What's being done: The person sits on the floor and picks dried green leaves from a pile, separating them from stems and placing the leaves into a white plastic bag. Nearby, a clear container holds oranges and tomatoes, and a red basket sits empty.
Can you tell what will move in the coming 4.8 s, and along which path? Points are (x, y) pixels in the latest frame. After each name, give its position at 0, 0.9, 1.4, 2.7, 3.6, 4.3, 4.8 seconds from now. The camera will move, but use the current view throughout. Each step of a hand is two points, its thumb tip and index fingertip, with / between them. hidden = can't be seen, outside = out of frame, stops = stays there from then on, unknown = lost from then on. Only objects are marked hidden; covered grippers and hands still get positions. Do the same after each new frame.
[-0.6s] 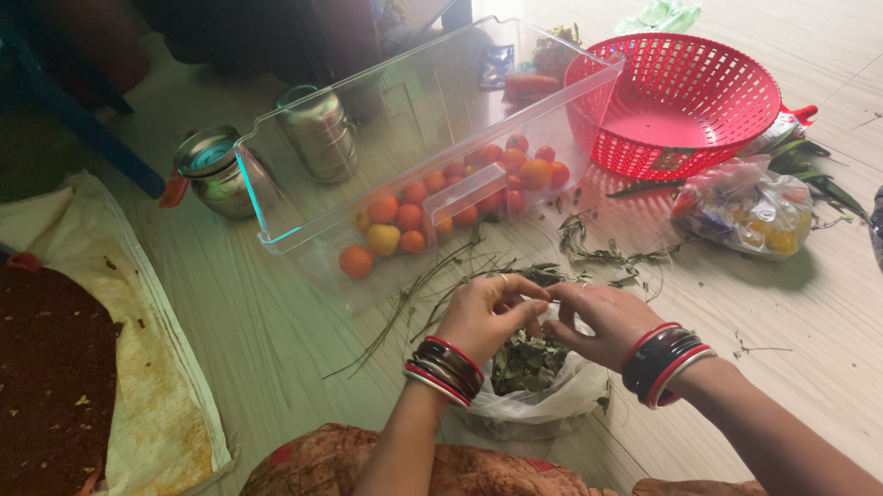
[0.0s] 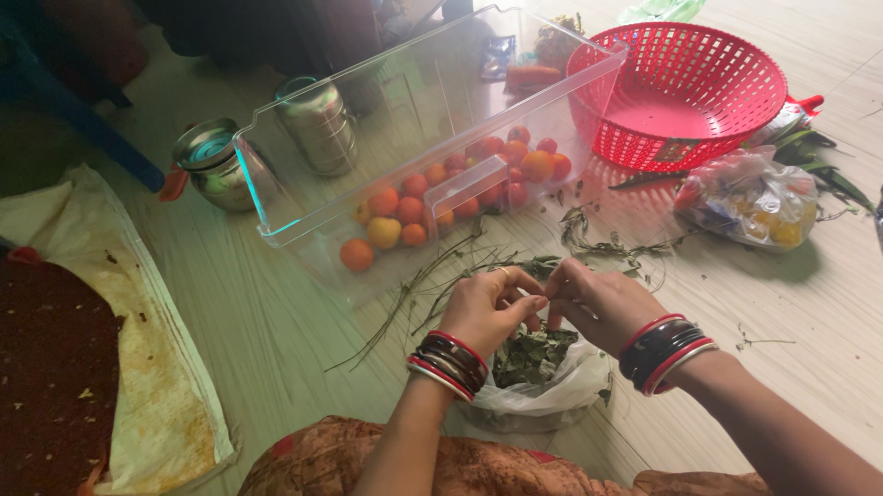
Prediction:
thin curry leaf stem: (544, 296) (534, 292) (530, 286) (536, 283) (487, 253) (536, 261) (503, 245)
left hand: (542, 300)/(538, 297) (528, 296)/(518, 298) (532, 305)/(527, 296) (535, 285)/(549, 296) (486, 270)/(499, 281) (528, 279)/(542, 283) (496, 271)/(509, 280)
right hand: (555, 305)/(554, 291) (559, 308)/(557, 296) (621, 235)/(604, 219) (599, 251)/(588, 242) (659, 314)/(663, 307) (557, 303)/(561, 302) (627, 266)/(622, 263)

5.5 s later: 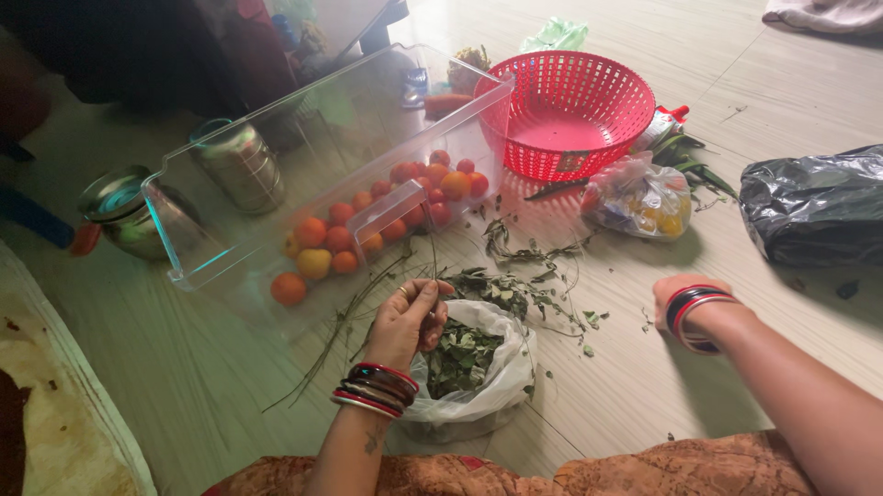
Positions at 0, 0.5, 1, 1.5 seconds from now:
thin curry leaf stem: (435, 259) (434, 258) (455, 269) (481, 255)
left hand: (431, 285)/(445, 293) (432, 284)/(445, 293) (453, 290)/(469, 298) (469, 299)/(482, 303)
right hand: (661, 321)/(667, 310) (623, 289)/(642, 293) (511, 303)/(517, 286) (507, 304)/(510, 293)

